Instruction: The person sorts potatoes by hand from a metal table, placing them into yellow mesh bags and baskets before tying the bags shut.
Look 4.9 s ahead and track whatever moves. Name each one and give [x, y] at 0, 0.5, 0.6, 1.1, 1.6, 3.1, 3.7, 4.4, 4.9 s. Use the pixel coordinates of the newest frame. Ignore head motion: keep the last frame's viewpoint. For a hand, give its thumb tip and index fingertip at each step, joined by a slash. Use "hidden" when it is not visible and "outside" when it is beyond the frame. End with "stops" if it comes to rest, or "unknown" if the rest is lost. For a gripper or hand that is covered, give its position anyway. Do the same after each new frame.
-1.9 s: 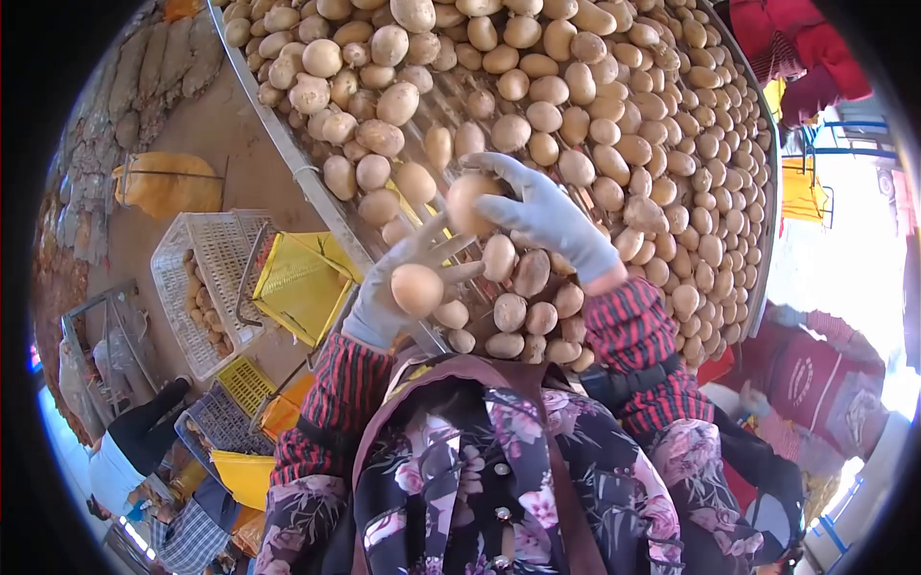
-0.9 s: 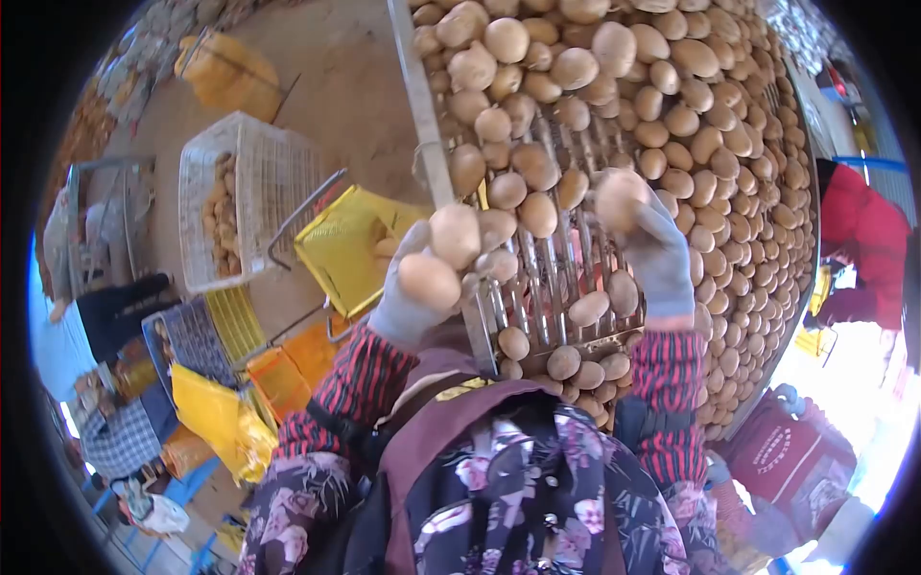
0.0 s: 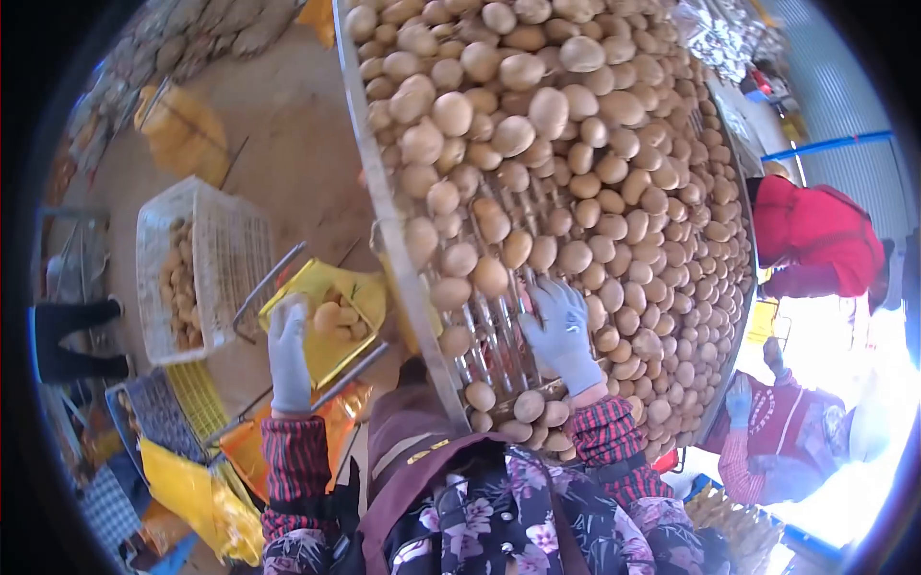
potato: hidden [540, 115] [520, 144] [525, 310] [491, 317] [506, 354] hidden hidden hidden
potato: hidden hidden hidden hidden hidden [582, 358] [532, 398] [458, 351] [326, 320]
left hand: [296, 310]/[304, 297] [541, 178]/[525, 152] [544, 208]/[528, 185] [521, 285]/[547, 260] [457, 290]/[499, 288] [510, 357]/[514, 316] [526, 385]/[551, 360] [438, 332]/[470, 330] [296, 305]/[324, 300]
right hand: [528, 304]/[530, 284] [530, 123]/[545, 92] [529, 141]/[533, 115] [511, 331]/[538, 263] [556, 275]/[541, 272] [602, 360]/[574, 318] [557, 396]/[543, 354] [545, 284]/[542, 273] [499, 246]/[506, 219]

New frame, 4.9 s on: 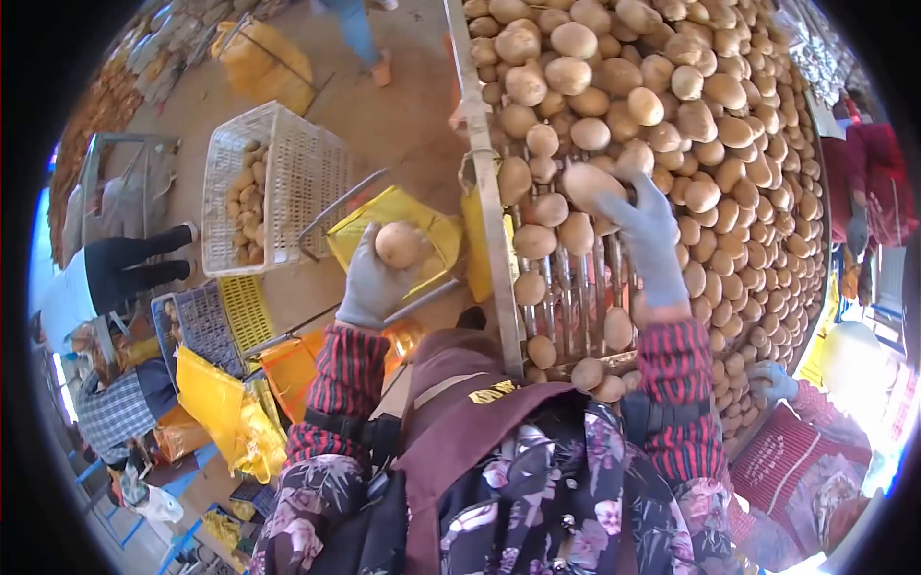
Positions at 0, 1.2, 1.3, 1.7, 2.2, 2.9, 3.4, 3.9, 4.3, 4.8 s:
potato: [399, 244] [299, 367] hidden hidden hidden hidden hidden hidden hidden hidden
oblong potato: hidden hidden hidden [659, 173] [630, 219] [602, 347] [595, 390] [577, 413] [567, 395] [521, 386]
potato: hidden hidden hidden hidden hidden [696, 348] [687, 375] [615, 379] [603, 359] [551, 331]
potato: hidden hidden hidden hidden hidden hidden hidden hidden [671, 343] [601, 358]
left hand: [370, 224]/[400, 224] [287, 366]/[297, 355] [291, 364]/[300, 349] [608, 196]/[603, 160] [628, 205]/[633, 196] [609, 309]/[615, 306] [604, 337]/[618, 335] [609, 363]/[621, 353] [587, 331]/[617, 341] [507, 308]/[565, 314]
right hand: [596, 195]/[605, 172] [581, 349]/[575, 326] [579, 328]/[583, 300] [679, 305]/[692, 287] [647, 259]/[670, 234] [683, 349]/[710, 336] [715, 371]/[702, 352] [669, 386]/[667, 353] [677, 355]/[673, 323] [610, 374]/[602, 346]

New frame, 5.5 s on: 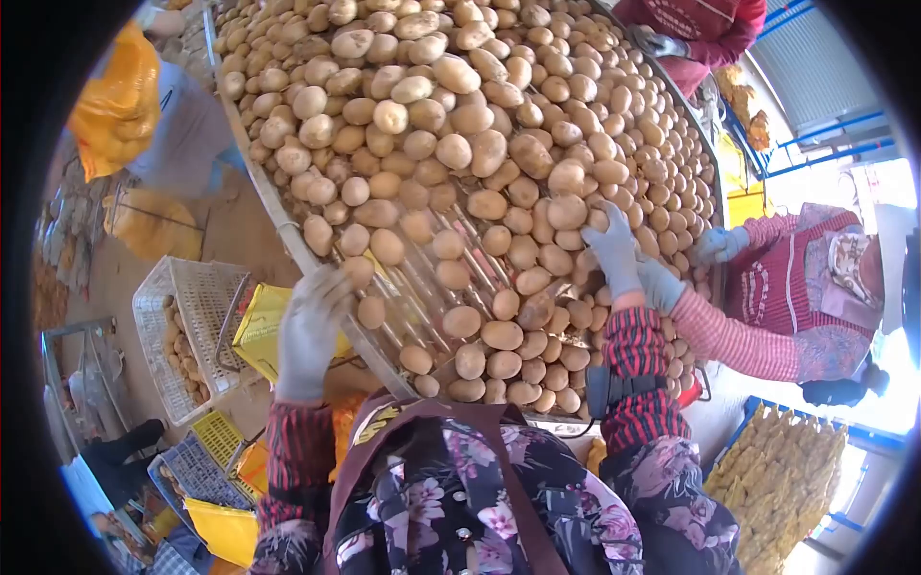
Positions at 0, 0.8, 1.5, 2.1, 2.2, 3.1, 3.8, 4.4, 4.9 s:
potato: hidden [485, 285] [442, 407] [411, 325] [400, 324] [364, 354] [281, 418] [291, 363] [322, 360]
potato: hidden [577, 255] [480, 364] [428, 290] [416, 287] [370, 308] [273, 371] [269, 333] [298, 325]
potato: hidden hidden hidden [568, 205] [566, 198] [563, 202] [429, 361] [436, 351] [352, 357]
left hand: [307, 295]/[330, 274] [500, 264]/[517, 252] [458, 333]/[493, 349] [398, 276]/[439, 283] [387, 270]/[427, 273] [377, 315]/[390, 295] [235, 361]/[286, 332] [244, 331]/[268, 317] [272, 317]/[294, 311]
right hand: [586, 228]/[599, 202] [582, 251]/[576, 218] [553, 206]/[559, 192] [563, 238]/[577, 227] [544, 224]/[560, 206] [561, 221]/[556, 198] [429, 383]/[402, 324] [424, 308]/[402, 321] [316, 341]/[324, 340]

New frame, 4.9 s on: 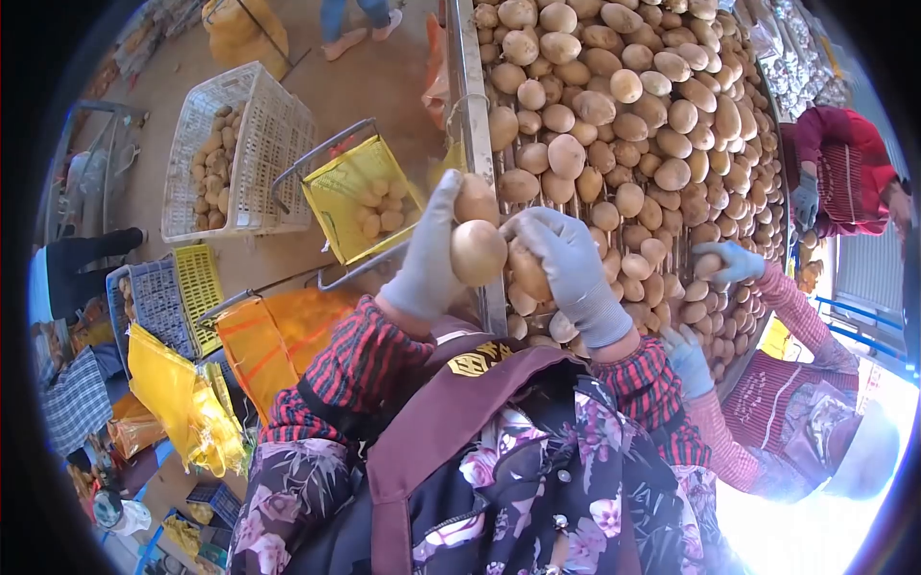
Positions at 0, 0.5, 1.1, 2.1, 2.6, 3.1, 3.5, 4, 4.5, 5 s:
potato: [478, 252] [293, 293] hidden hidden hidden hidden hidden hidden hidden hidden
potato: [473, 201] [262, 293] [279, 282] [359, 228] hidden hidden hidden hidden hidden hidden
potato: [530, 269] [578, 323] [575, 342] [596, 331] [601, 301] [568, 326] [502, 285] [557, 326] [526, 309] [503, 314]
pale yellow potato: [626, 85] [626, 85] [626, 85] [626, 85] [626, 85] [626, 85] [609, 176] [581, 227] [546, 288] [524, 289]
left hand: [448, 175]/[477, 185] [244, 294]/[263, 277] [245, 289]/[270, 254] [300, 214]/[363, 197] [494, 223]/[498, 207] [593, 328]/[596, 310] [497, 234]/[523, 252] [573, 280]/[589, 301] [558, 257]/[573, 278] [588, 262]/[611, 273]
right hand: [512, 231]/[502, 234] [583, 282]/[557, 286] [583, 307]/[558, 302] [615, 298]/[592, 291] [626, 308]/[610, 264] [632, 242]/[640, 228] [623, 190]/[629, 159] [573, 303]/[582, 282] [684, 355]/[681, 349] [668, 346]/[680, 324]

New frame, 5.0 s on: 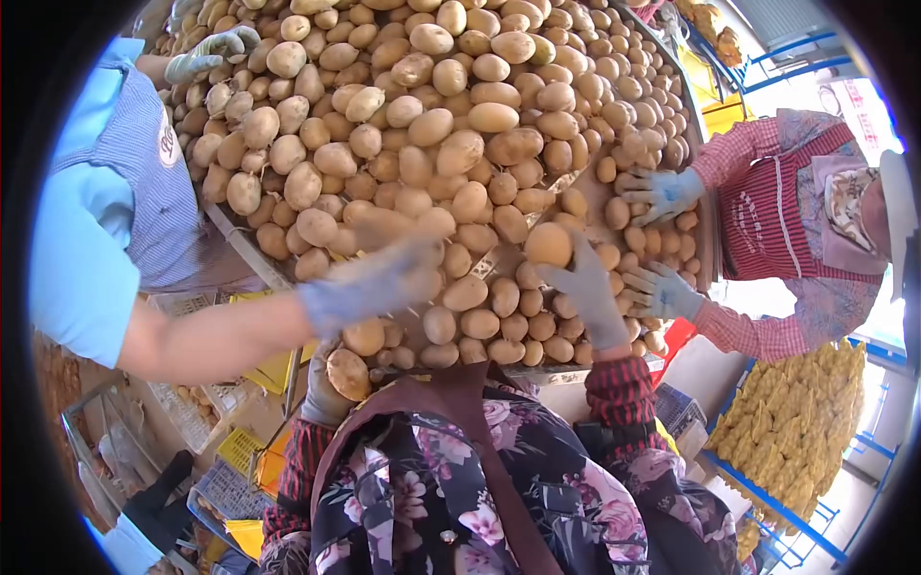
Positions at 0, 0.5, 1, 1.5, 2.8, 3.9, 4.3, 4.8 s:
potato: [347, 374] [338, 398] [291, 414] hidden hidden hidden hidden hidden
pale yellow potato: [363, 333] [330, 361] [255, 395] hidden hidden hidden hidden hidden
potato: [548, 246] [468, 288] [278, 379] hidden hidden hidden hidden hidden
potato: hidden hidden hidden hidden [264, 195] [242, 372] [272, 387] [263, 366]
potato: hidden hidden hidden hidden [283, 145] [244, 332] [277, 340] [243, 337]
left hand: [394, 265]/[418, 257] [307, 350]/[345, 331] [249, 394]/[262, 359] [264, 283]/[271, 259] [275, 207]/[254, 182] [216, 346]/[262, 287] [254, 343]/[288, 306] [252, 341]/[253, 327]
right hand: [540, 269]/[544, 231] [501, 254]/[459, 250] [285, 388]/[272, 356] [346, 160]/[344, 126] [428, 222]/[427, 189] [439, 238]/[433, 236] [272, 333]/[264, 312] [377, 302]/[371, 277]

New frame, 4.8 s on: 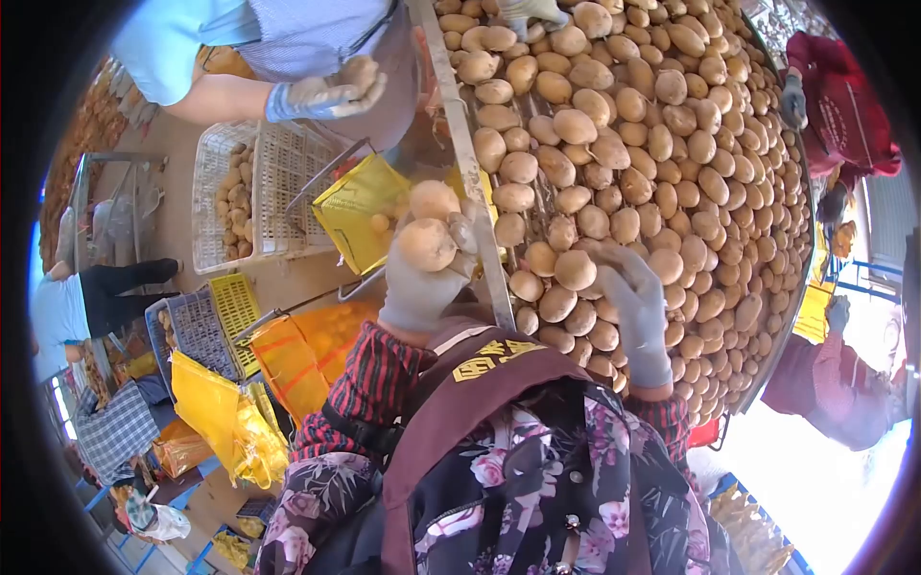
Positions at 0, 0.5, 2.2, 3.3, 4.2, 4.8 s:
potato: [433, 203] [424, 257] [240, 252] hidden hidden hidden
potato: hidden hidden hidden [656, 77] [624, 173] [622, 285]
potato: hidden hidden hidden hidden [734, 165] [694, 291]
left hand: [439, 214]/[442, 201] [386, 236]/[423, 223] [246, 252]/[270, 235] [678, 131]/[690, 102] [614, 131]/[643, 146] [650, 242]/[657, 265]
right hand: [601, 272]/[595, 247] [495, 309]/[510, 233] [541, 275]/[540, 232] [680, 139]/[694, 124] [727, 168]/[741, 159] [733, 275]/[713, 260]

